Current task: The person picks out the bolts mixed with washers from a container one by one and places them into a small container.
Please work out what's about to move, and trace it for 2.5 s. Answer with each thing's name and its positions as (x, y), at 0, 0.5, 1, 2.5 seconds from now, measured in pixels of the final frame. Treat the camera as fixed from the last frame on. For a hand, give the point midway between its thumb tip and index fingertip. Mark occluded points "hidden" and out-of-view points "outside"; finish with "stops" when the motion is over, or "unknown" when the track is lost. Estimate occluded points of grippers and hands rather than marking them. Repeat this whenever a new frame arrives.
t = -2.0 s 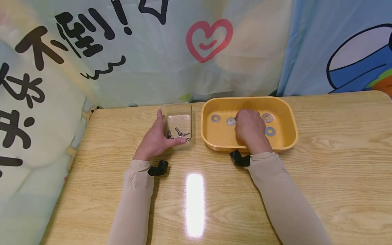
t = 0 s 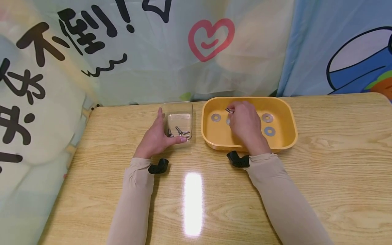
silver metal bolt: (230, 110) (223, 110) (213, 112) (189, 122)
right hand: (240, 112) (233, 112) (224, 114) (202, 122)

